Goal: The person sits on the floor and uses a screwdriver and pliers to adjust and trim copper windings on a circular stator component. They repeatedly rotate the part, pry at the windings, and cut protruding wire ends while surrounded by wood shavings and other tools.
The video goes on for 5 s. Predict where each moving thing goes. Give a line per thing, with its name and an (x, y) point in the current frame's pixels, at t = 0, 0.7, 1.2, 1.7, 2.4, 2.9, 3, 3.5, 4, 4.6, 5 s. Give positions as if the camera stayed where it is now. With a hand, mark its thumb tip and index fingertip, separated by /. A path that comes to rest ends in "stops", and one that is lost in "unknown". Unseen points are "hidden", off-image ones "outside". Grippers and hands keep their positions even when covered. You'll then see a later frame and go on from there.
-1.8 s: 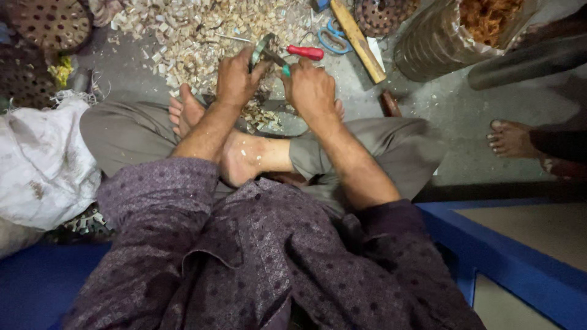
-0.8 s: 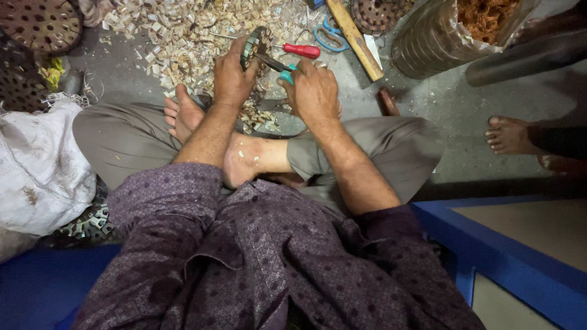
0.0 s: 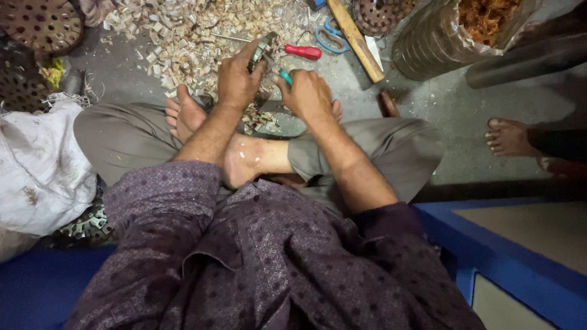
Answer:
teal-handled pliers: (282, 72) (282, 75) (281, 73) (286, 74) (286, 69) (280, 79) (279, 75) (294, 76) (293, 73) (288, 76) (287, 81)
left hand: (265, 62)/(257, 37) (259, 59)/(249, 33) (263, 61)/(253, 34) (267, 63)/(257, 35) (258, 60)/(247, 35) (258, 63)/(255, 36) (261, 68)/(258, 40) (268, 69)/(252, 39) (265, 67)/(252, 43) (266, 67)/(258, 41) (264, 72)/(258, 49)
right hand: (274, 79)/(292, 85) (277, 84)/(297, 93) (276, 84)/(295, 93) (279, 84)/(298, 93) (285, 85)/(295, 79) (275, 86)/(293, 88) (273, 85)/(291, 87) (289, 88)/(306, 83) (292, 88)/(304, 82) (283, 85)/(302, 88) (282, 90)/(302, 93)

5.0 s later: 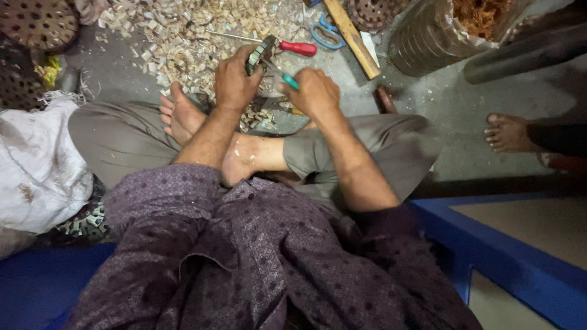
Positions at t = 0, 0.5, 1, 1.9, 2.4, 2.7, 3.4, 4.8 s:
right hand: (278, 85)/(298, 88) (280, 85)/(302, 93) (273, 83)/(290, 93) (278, 84)/(285, 104) (279, 81)/(288, 103) (281, 82)/(290, 106) (275, 88)/(288, 105) (279, 87)/(291, 77)

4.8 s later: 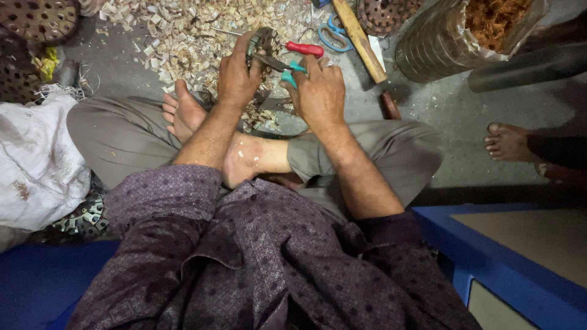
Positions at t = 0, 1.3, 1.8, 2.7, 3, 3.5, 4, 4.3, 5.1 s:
round metal stator: (260, 49) (264, 50) (265, 52) (266, 54) (266, 53) (270, 52) stops
teal-handled pliers: (285, 68) (292, 69) (291, 76) (290, 77) (289, 76) (288, 78) (302, 83) (296, 48) (286, 43)
left hand: (259, 56)/(253, 29) (266, 63)/(238, 33) (264, 65)/(251, 40) (264, 68)/(252, 41) (266, 65)/(253, 41) (268, 66)/(261, 44) (271, 65)/(262, 44) (274, 58)/(266, 44) (261, 48)/(259, 45)
right hand: (282, 86)/(294, 76) (284, 85)/(302, 82) (283, 88)/(303, 92) (283, 89)/(303, 93) (284, 89)/(305, 94) (280, 87)/(298, 98) (298, 91)/(310, 97) (283, 73)/(289, 59) (271, 75)/(280, 54)

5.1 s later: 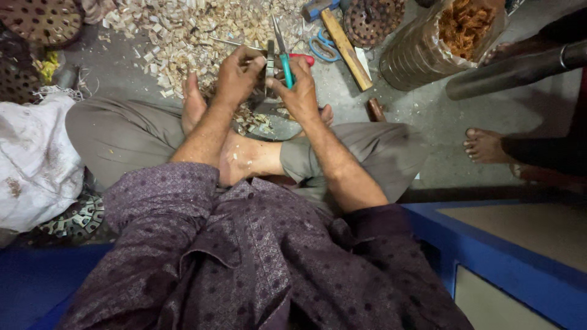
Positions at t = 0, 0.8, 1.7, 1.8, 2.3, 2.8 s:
round metal stator: (270, 66) (251, 48) (255, 48) (254, 46) (261, 49) (258, 50)
teal-handled pliers: (283, 55) (277, 64) (275, 69) (274, 69) (284, 68) (281, 74)
left hand: (261, 60)/(260, 58) (249, 57)/(238, 37) (254, 57)/(243, 40) (256, 56)/(245, 37) (261, 61)/(253, 41) (258, 59)/(249, 39)
right hand: (269, 83)/(278, 65) (278, 77)/(283, 70) (272, 79)/(287, 80) (270, 79)/(286, 84) (277, 75)/(290, 87) (276, 83)/(291, 94)

